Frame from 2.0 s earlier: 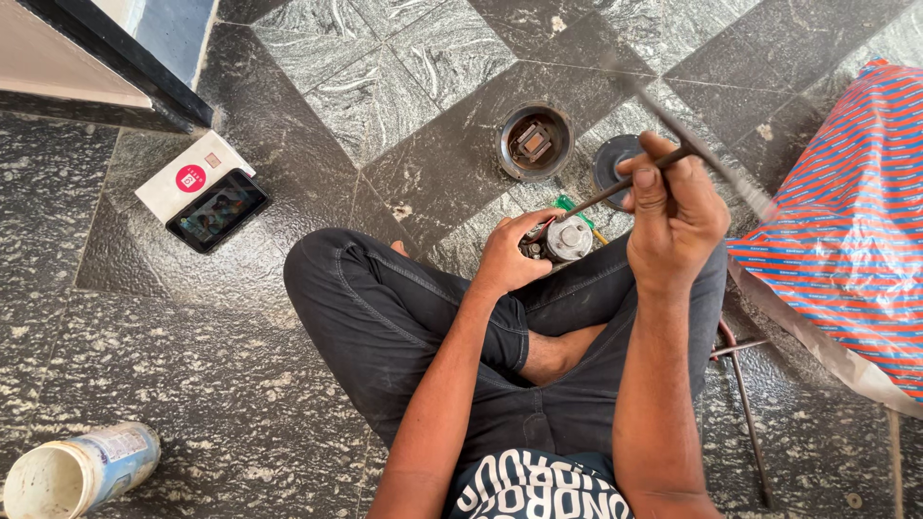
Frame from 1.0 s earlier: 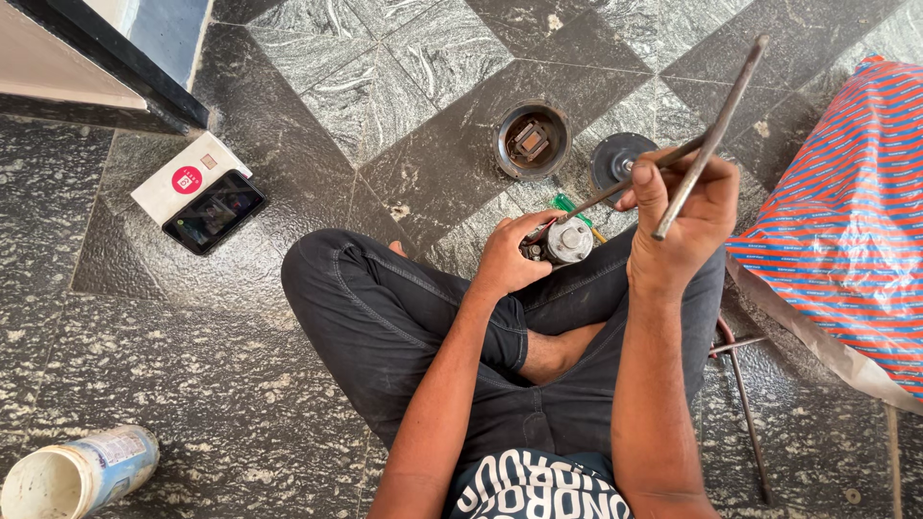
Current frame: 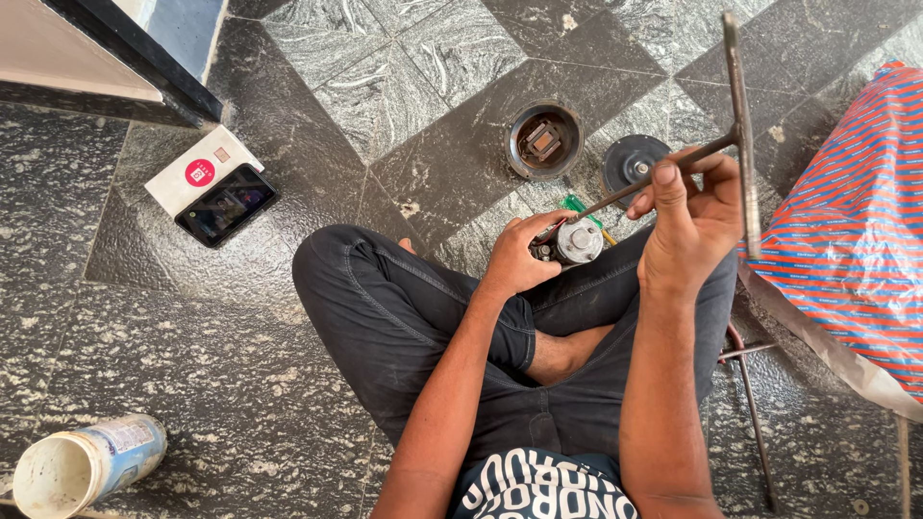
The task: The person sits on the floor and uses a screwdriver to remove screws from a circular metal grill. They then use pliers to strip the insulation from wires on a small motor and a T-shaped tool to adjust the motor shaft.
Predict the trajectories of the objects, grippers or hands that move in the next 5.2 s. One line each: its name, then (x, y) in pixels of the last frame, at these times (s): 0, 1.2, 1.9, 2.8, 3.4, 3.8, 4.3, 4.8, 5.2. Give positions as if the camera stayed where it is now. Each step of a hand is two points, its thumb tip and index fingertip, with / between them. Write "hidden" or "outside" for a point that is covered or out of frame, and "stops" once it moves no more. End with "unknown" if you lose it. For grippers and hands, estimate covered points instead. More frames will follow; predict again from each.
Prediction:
T-shaped metal socket wrench: (684, 161) (683, 162) (674, 159) (668, 165) (662, 167) (668, 166) (662, 163) (661, 163) (689, 157)
right hand: (665, 166)/(684, 162) (693, 171)/(693, 146) (666, 173)/(668, 158) (673, 175)/(662, 155) (642, 179)/(647, 165) (638, 178)/(667, 175) (657, 178)/(663, 154) (645, 181)/(647, 168) (667, 164)/(688, 140)

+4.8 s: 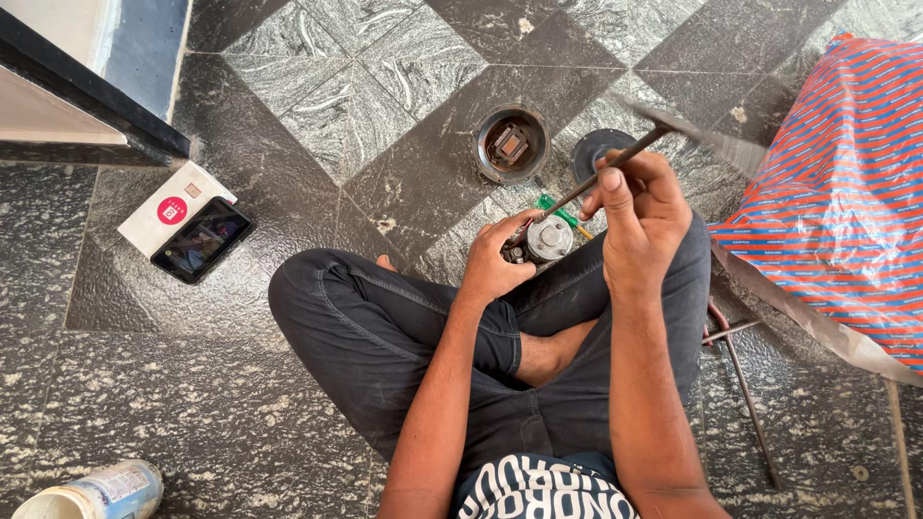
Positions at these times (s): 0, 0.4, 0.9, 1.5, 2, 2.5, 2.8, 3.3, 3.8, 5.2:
T-shaped metal socket wrench: (623, 156) (649, 147) (610, 150) (601, 144) (589, 141) (593, 140) (601, 139) (603, 148) stops
left hand: (533, 268)/(539, 214) (547, 266)/(539, 209) (548, 243)/(540, 215) (545, 236)/(537, 213) stops
right hand: (610, 174)/(611, 162) (628, 156)/(647, 131) (685, 97)/(621, 125) (637, 119)/(651, 103) (610, 116)/(598, 93) (591, 135)/(610, 115) (631, 126)/(623, 99) (616, 143)/(606, 130) (609, 146)/(618, 131) (612, 163)/(615, 143)

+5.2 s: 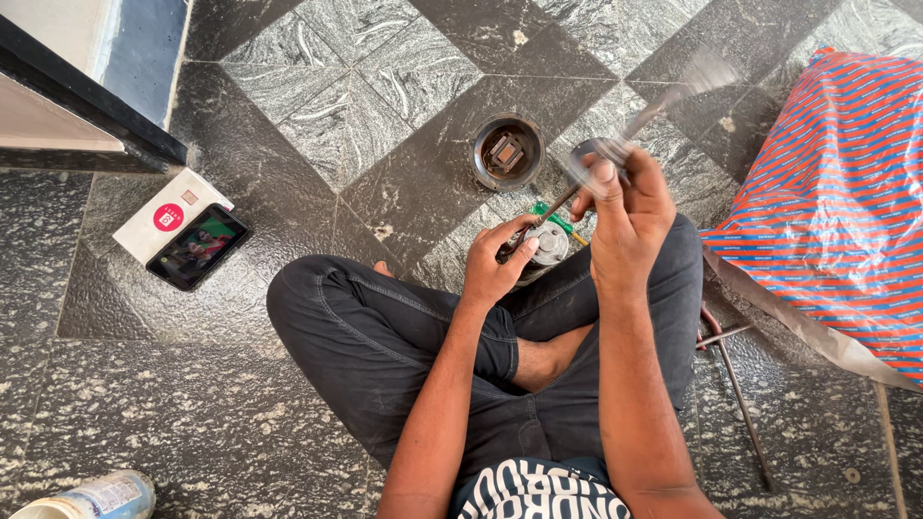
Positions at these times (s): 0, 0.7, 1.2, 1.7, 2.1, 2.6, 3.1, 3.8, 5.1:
T-shaped metal socket wrench: (603, 159) (606, 150) (687, 149) (567, 194) (553, 203) (557, 207) (563, 204) (574, 195) (566, 201)
right hand: (606, 170)/(609, 151) (607, 163)/(597, 142) (640, 168)/(642, 151) (539, 216)/(551, 210) (537, 223)/(549, 219) (544, 226)/(552, 218) (540, 218)/(563, 225) (558, 210)/(570, 206) (551, 218)/(559, 212)

